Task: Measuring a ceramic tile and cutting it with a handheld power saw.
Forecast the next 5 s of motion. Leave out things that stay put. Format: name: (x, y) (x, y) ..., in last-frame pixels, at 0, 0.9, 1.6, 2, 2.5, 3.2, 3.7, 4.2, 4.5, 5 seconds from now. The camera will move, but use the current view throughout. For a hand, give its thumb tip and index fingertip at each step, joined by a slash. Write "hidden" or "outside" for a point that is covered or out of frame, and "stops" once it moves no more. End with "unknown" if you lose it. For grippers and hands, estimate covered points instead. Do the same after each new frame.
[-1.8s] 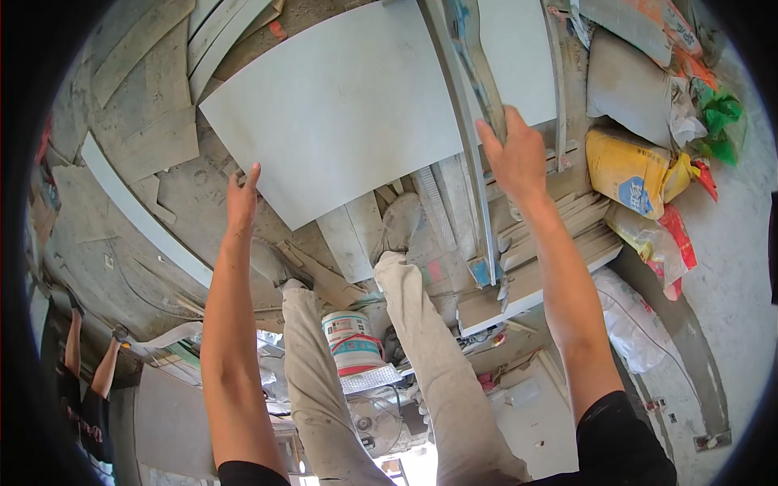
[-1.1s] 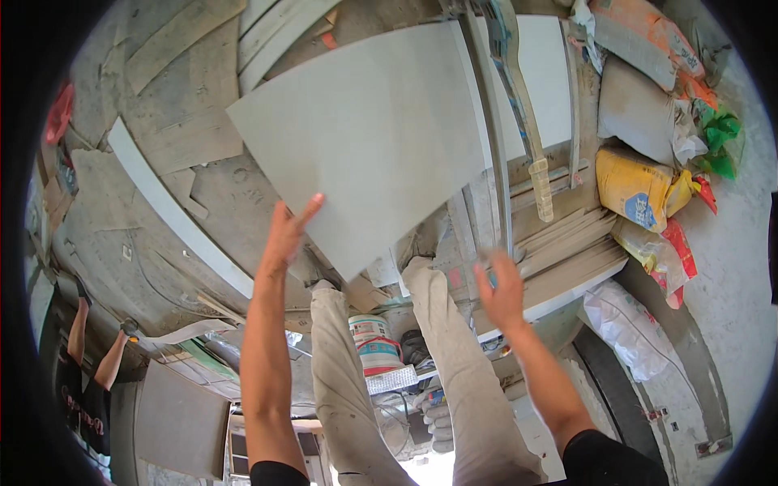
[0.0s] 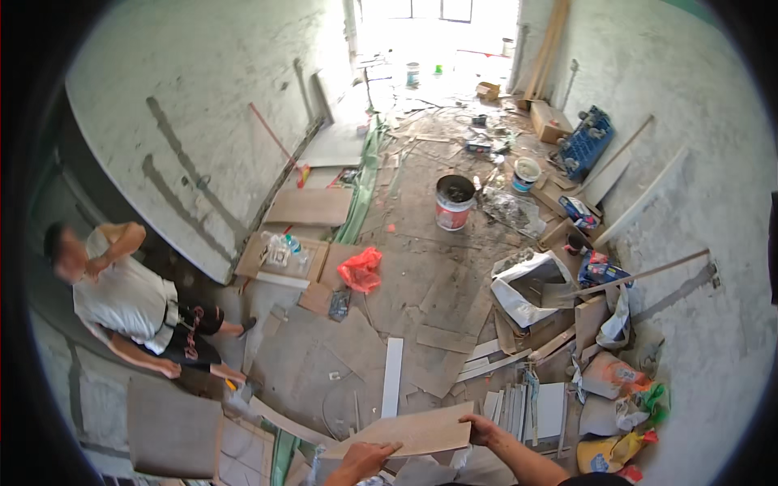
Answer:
large light gray ceramic tile: (407, 433) (488, 248) (462, 153) (456, 126) (446, 89) (446, 62) (442, 51) (433, 43) (428, 42) (419, 34)
left hand: (382, 455)/(401, 444) (328, 334)/(321, 340) (335, 138)/(337, 144) (362, 150)/(358, 155) (375, 114)/(375, 115) (427, 61)/(427, 60) (430, 54)/(433, 52) (426, 42)/(428, 41) (426, 41)/(427, 41) (423, 31)/(421, 32)
right hand: (459, 419)/(449, 420) (489, 250)/(485, 250) (477, 155)/(476, 156) (460, 126)/(459, 126) (456, 87)/(457, 88) (452, 66)/(452, 67) (450, 52)/(450, 52) (443, 44)/(443, 45) (436, 43)/(437, 43) (419, 34)/(420, 37)

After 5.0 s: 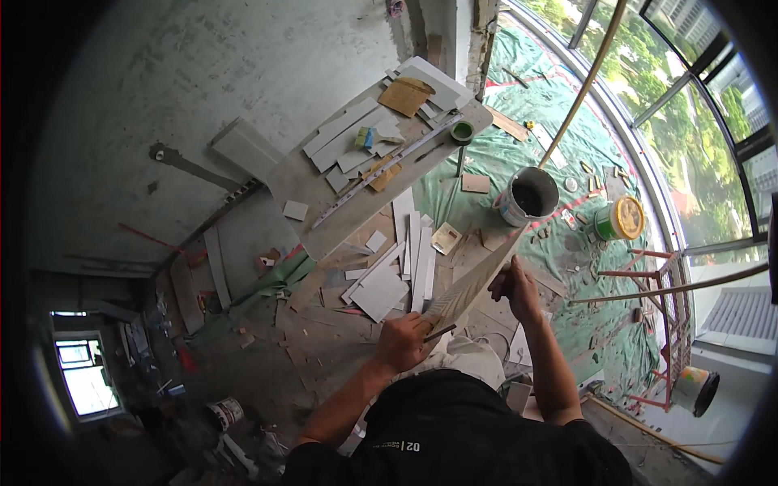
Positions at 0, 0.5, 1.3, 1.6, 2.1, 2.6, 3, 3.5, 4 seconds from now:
large light gray ceramic tile: (472, 284) (422, 230) (354, 277) (340, 266) (314, 293) (344, 304) (332, 230) (332, 212) (346, 223)
long steel ruler: (387, 165) (387, 165) (387, 165) (368, 165) (352, 230) (359, 226) (343, 146) (412, 122) (450, 169)
left hand: (439, 335)/(439, 317) (419, 282)/(415, 280) (383, 364)/(383, 389) (370, 348)/(377, 365) (327, 384)/(335, 388) (312, 376)/(320, 370) (312, 311)/(320, 299) (318, 272)/(325, 267) (337, 278)/(348, 274)
right hand: (516, 258)/(494, 275) (499, 226)/(497, 236) (357, 196)/(358, 195) (330, 200)/(329, 196) (340, 241)/(352, 239) (352, 232)/(367, 238) (321, 151)/(335, 151) (398, 120)/(407, 123) (430, 169)/(442, 173)

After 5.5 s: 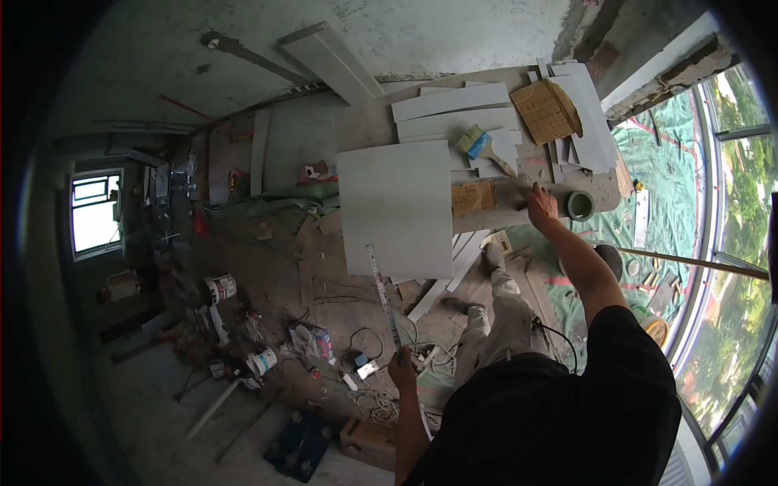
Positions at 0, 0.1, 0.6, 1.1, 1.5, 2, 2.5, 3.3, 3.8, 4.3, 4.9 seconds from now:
long steel ruler: (399, 347) (405, 353) (407, 368) (411, 357) (382, 322) (359, 297) (355, 268) (385, 276) (388, 286) (381, 286) (373, 295)
black marker pen: (525, 207) (534, 200) (510, 258) (491, 275) (470, 276) (446, 259) (452, 245) (448, 245) (384, 238) (369, 250) (355, 260)
left hand: (405, 346)/(411, 352) (411, 354)/(418, 358) (410, 367)/(423, 367) (408, 355)/(413, 353) (387, 316)/(392, 323) (358, 290)/(358, 290) (354, 258)/(354, 262) (381, 275)/(389, 277) (389, 288)/(394, 293) (381, 280)/(385, 280) (372, 275)/(375, 275)
right hand: (532, 199)/(529, 195) (536, 201)/(534, 197) (514, 256)/(512, 246) (492, 265)/(502, 262) (476, 268)/(486, 271) (450, 253)/(456, 258) (456, 252)/(467, 248) (456, 248)/(465, 248) (385, 241)/(393, 242) (383, 248)/(393, 251) (374, 248)/(379, 251)

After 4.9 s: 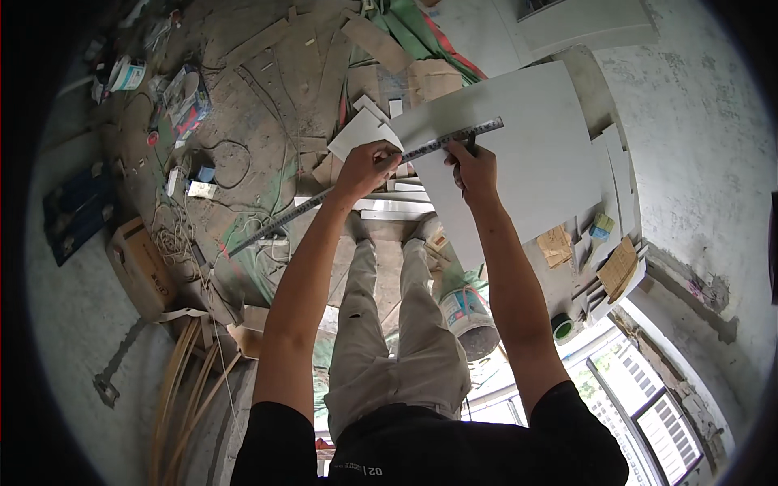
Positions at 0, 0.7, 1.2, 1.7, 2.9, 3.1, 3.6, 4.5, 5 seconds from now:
black marker pen: (468, 148) (472, 159) (509, 191) (505, 207) (503, 202) (522, 186) (523, 120) (522, 112) (520, 114)
left hand: (399, 155)/(398, 157) (402, 148)/(402, 150) (398, 144)/(398, 146) stops
right hand: (451, 144)/(448, 152) (459, 139)/(450, 145) (516, 167)/(493, 163) (511, 184)/(490, 180) (524, 186)/(490, 183) (534, 174)/(502, 171) (504, 111)/(507, 110) (502, 103)/(501, 106) (499, 106)/(501, 111)

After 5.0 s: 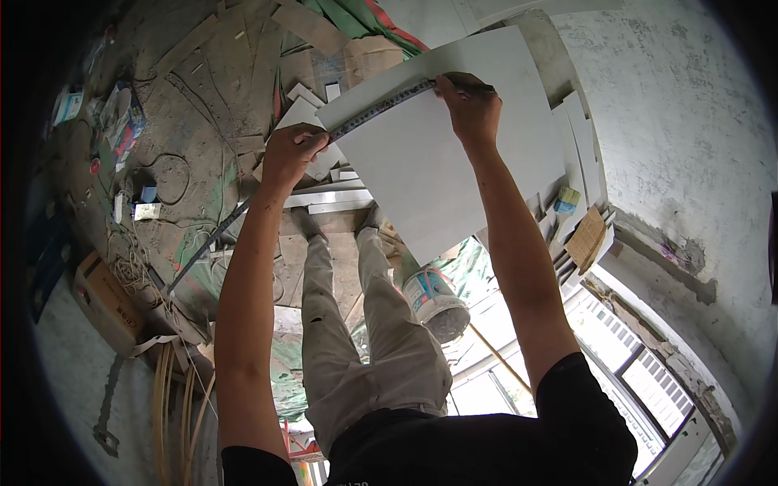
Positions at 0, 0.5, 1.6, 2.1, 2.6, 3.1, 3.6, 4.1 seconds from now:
large light gray ceramic tile: (447, 140) (447, 140) (447, 140) (447, 140) (464, 138) (456, 139) (450, 177) (452, 145)
long steel ruler: (298, 162) (332, 220) (379, 279) (370, 274) (322, 74) (346, 60) (283, 182) (341, 224)
black marker pen: (467, 86) (492, 152) (515, 223) (522, 258) (444, 253) (442, 246) (474, 276) (529, 202)
left hand: (326, 135)/(327, 138) (364, 194)/(364, 197) (411, 257)/(409, 257) (387, 257)/(383, 256) (362, 69)/(328, 73) (385, 58)/(352, 63) (308, 144)/(300, 167) (342, 193)/(350, 203)
right hand: (441, 80)/(444, 85) (473, 144)/(474, 144) (499, 217)/(500, 216) (515, 248)/(511, 245) (439, 246)/(443, 241) (431, 248)/(443, 239) (466, 272)/(475, 267) (525, 199)/(533, 210)

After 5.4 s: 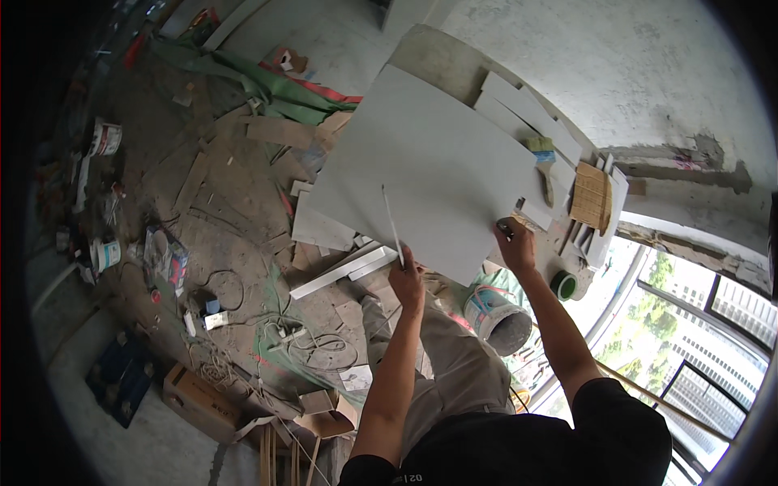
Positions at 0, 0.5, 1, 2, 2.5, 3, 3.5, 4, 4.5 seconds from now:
long steel ruler: (404, 267) (397, 268) (356, 266) (281, 273) (283, 272) (284, 262) (294, 262) stops
black marker pen: (506, 228) (515, 250) (468, 236) (341, 173) (338, 170) (361, 197) (529, 244) (544, 264) (475, 279)
left hand: (406, 249)/(417, 266) (405, 250)/(410, 267) (359, 247)/(358, 256) (311, 215)/(313, 216) (312, 210)/(316, 213) (306, 212)/(310, 218) (300, 212)/(303, 216) stops
right hand: (496, 226)/(500, 226) (502, 242)/(507, 252) (452, 228)/(454, 234) (335, 182)/(346, 190) (332, 181)/(346, 185) (352, 198)/(366, 202) (516, 239)/(517, 248) (530, 255)/(529, 261) (465, 273)/(466, 274)

